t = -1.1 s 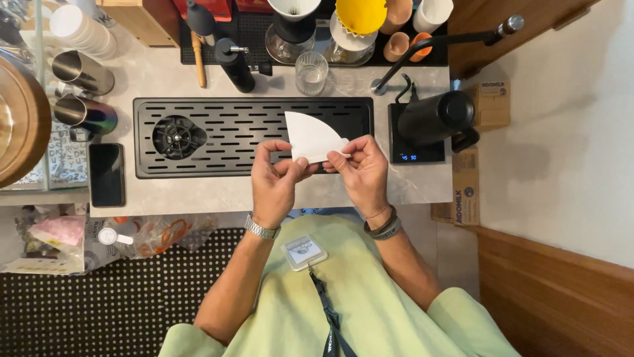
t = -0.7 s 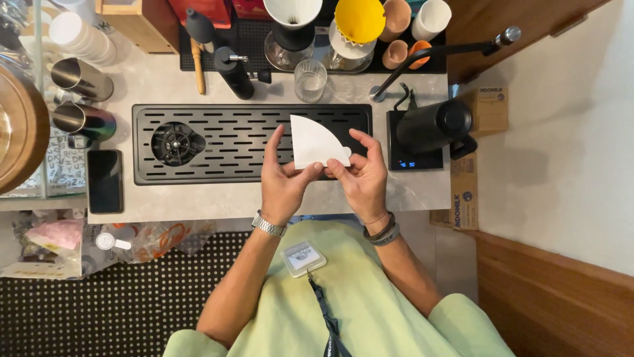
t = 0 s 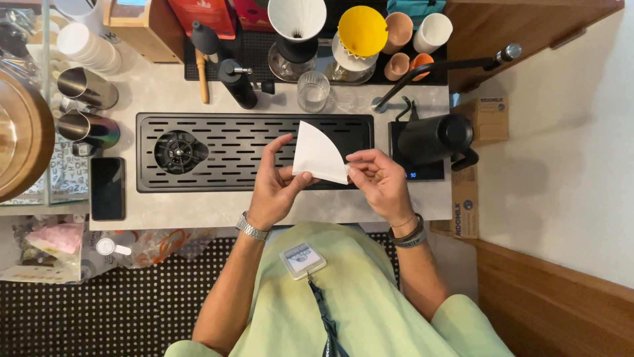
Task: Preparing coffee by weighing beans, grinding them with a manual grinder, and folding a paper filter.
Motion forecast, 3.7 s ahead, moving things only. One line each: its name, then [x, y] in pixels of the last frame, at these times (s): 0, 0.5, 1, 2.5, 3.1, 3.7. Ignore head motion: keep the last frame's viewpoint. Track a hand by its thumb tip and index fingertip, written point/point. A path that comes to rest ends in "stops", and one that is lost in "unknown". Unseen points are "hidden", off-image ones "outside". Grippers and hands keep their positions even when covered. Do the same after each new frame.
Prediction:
white paper coffee filter: [317, 157] [324, 154] [323, 156] [338, 184] [340, 181] [346, 174]
left hand: [310, 175]/[290, 137] [312, 170]/[303, 138] [301, 151]/[306, 146] [329, 169]/[321, 151] [321, 167]/[308, 134] [326, 174]/[316, 142]
right hand: [352, 170]/[351, 156] [350, 173]/[356, 165] [341, 178]/[335, 179] [339, 183]/[340, 179] [343, 183]/[349, 180] [354, 174]/[358, 175]

